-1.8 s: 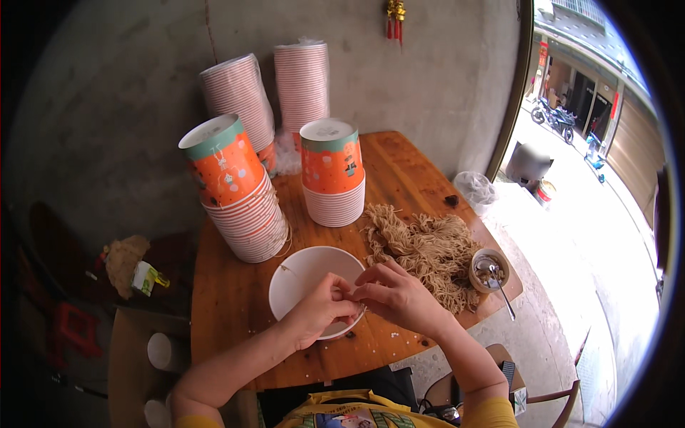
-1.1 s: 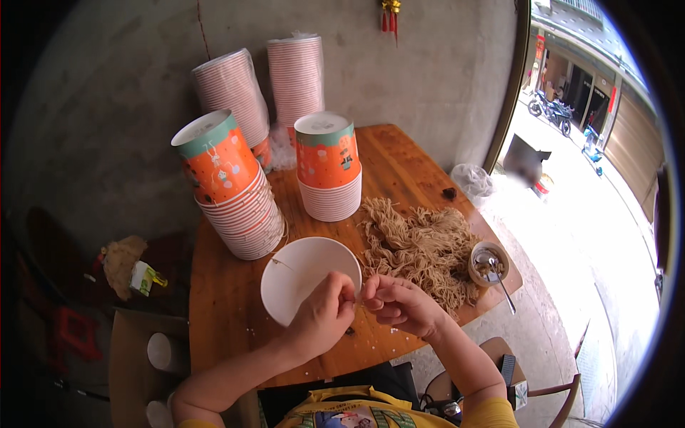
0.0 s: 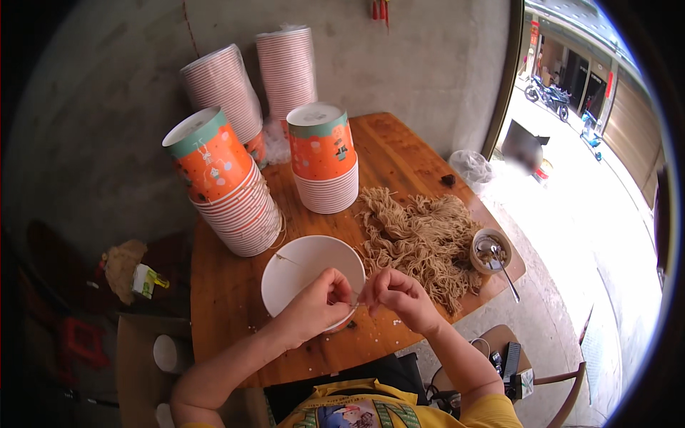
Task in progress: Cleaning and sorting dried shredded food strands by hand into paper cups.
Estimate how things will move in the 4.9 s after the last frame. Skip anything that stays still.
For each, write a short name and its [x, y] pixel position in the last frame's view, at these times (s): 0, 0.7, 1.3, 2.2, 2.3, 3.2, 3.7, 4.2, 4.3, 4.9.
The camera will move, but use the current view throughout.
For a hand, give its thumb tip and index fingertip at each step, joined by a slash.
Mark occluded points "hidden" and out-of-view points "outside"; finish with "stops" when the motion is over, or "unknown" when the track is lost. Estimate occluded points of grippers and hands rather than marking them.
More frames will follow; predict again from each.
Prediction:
orange paper tub with white interior: [312, 282] [316, 270] stops
single tan twine strand: [356, 301] [344, 286] [341, 290] [344, 289] [344, 289] [342, 280] stops
left hand: [348, 310]/[346, 294] [340, 298]/[336, 282] [335, 297]/[338, 280] [340, 295]/[336, 293] [340, 296]/[335, 293] [335, 286]/[329, 271] [331, 284]/[328, 273] [336, 286]/[335, 277] [337, 286]/[336, 278] [340, 285]/[334, 266]
right hand: [382, 298]/[386, 298] [350, 302]/[354, 290] [350, 299]/[354, 294] [351, 301]/[357, 296] [351, 301]/[357, 296] [349, 290]/[353, 285] stops

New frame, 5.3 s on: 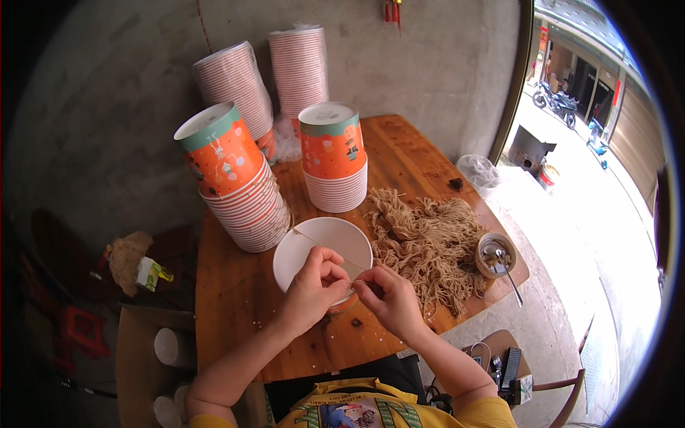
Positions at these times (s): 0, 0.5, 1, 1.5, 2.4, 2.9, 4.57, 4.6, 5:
single tan twine strand: [351, 279] [353, 278] [353, 276] [356, 274] [360, 281] [360, 281] [361, 270] [361, 270] [360, 276]
left hand: [347, 282]/[339, 264] [347, 280]/[340, 262] [349, 279]/[341, 261] [353, 285]/[346, 266] [354, 288]/[353, 273] [355, 287]/[350, 272] [352, 288]/[354, 279] stops

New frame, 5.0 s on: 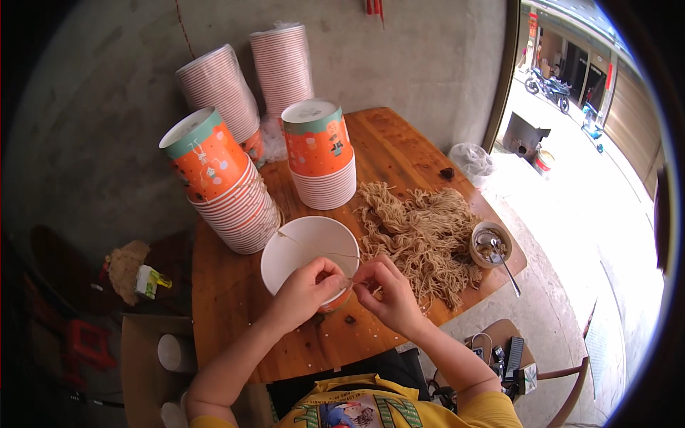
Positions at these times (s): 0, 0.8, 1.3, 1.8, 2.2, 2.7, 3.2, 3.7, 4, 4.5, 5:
orange paper tub with white interior: [310, 264] [309, 264] [308, 265] [308, 265] [308, 267] [310, 267] [315, 267] [317, 266] [300, 270] stops
single tan twine strand: [349, 273] [347, 272] [347, 273] [347, 272] [345, 274] [351, 270] [357, 271] [360, 263] [340, 273] [332, 276] [329, 273]
left hand: [341, 278]/[341, 280] [341, 274]/[342, 279] [339, 274]/[339, 281] [338, 268]/[341, 273] [338, 267]/[338, 263] [343, 271]/[345, 262] [351, 275]/[353, 272] [351, 269]/[352, 269] [337, 278]/[340, 277] [330, 282]/[336, 279] [337, 281]/[340, 278]
right hand: [357, 290]/[361, 280] [351, 286]/[357, 279] [351, 287]/[357, 280] [355, 290]/[358, 285] [355, 288]/[359, 282] [357, 274]/[354, 269] [370, 276]/[363, 267] [374, 284]/[371, 276] [352, 292]/[350, 283] [343, 289]/[341, 279] [339, 281]/[333, 272]

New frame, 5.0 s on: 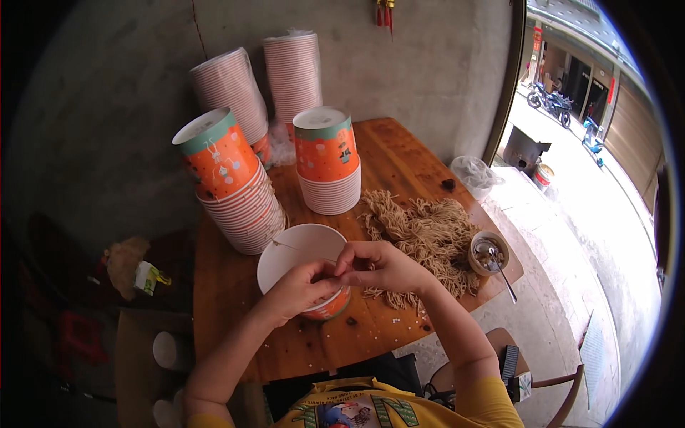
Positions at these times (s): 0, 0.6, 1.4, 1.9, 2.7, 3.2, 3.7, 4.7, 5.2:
single tan twine strand: [334, 274] [330, 270] [338, 270] [349, 265] [351, 272] [358, 286] [355, 284] stops
left hand: [341, 282]/[343, 279] [345, 286]/[348, 277] [350, 291]/[353, 287] [350, 285]/[353, 284] [353, 289]/[343, 268] [352, 295]/[345, 267] [349, 294]/[343, 272] [348, 299]/[347, 294] [347, 296]/[341, 291]
right hand: [344, 282]/[338, 273] [342, 270]/[342, 265] [339, 260]/[340, 253] [354, 303]/[362, 293] [366, 284]/[349, 271] [362, 290]/[364, 283] [359, 296]/[363, 288] stops

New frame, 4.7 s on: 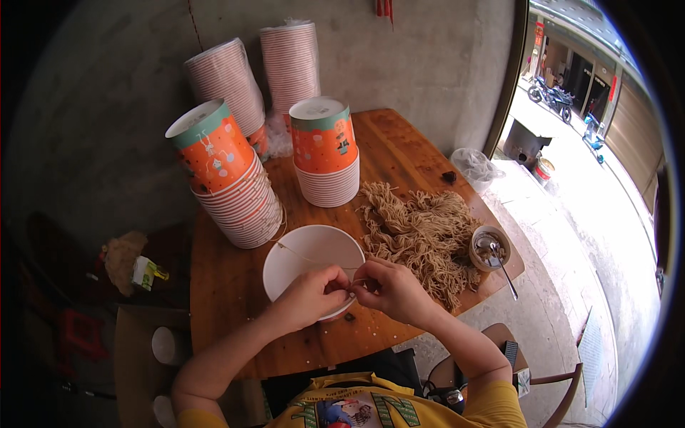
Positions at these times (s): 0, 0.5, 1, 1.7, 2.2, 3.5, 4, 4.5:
single tan twine strand: [349, 274] [351, 275] [359, 277] [359, 279] [355, 280] stops
left hand: [346, 295]/[345, 290] [346, 292]/[340, 287] [354, 289]/[349, 271] [353, 291]/[351, 269] [354, 291]/[350, 272] [352, 294]/[349, 277] stops

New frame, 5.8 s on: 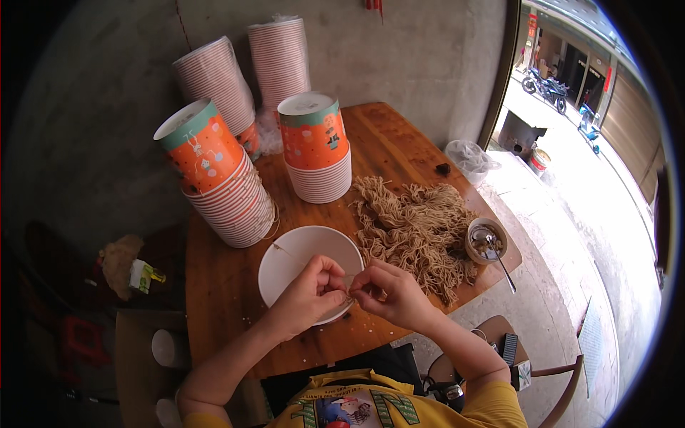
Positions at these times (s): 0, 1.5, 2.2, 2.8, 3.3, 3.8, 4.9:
single tan twine strand: [349, 281] [346, 285] [346, 289] [349, 290] [352, 291] [353, 297] [329, 290]
left hand: [344, 293]/[339, 275] [343, 292]/[337, 275] [343, 300]/[339, 293] [348, 297]/[341, 286] [340, 295]/[338, 283] [336, 295]/[339, 291] [331, 304]/[324, 297]
right hand: [357, 296]/[360, 288] [358, 297]/[347, 282] [361, 298]/[359, 293] [354, 303]/[356, 292] [361, 306]/[367, 299] [361, 314]/[365, 306] [336, 289]/[337, 284]

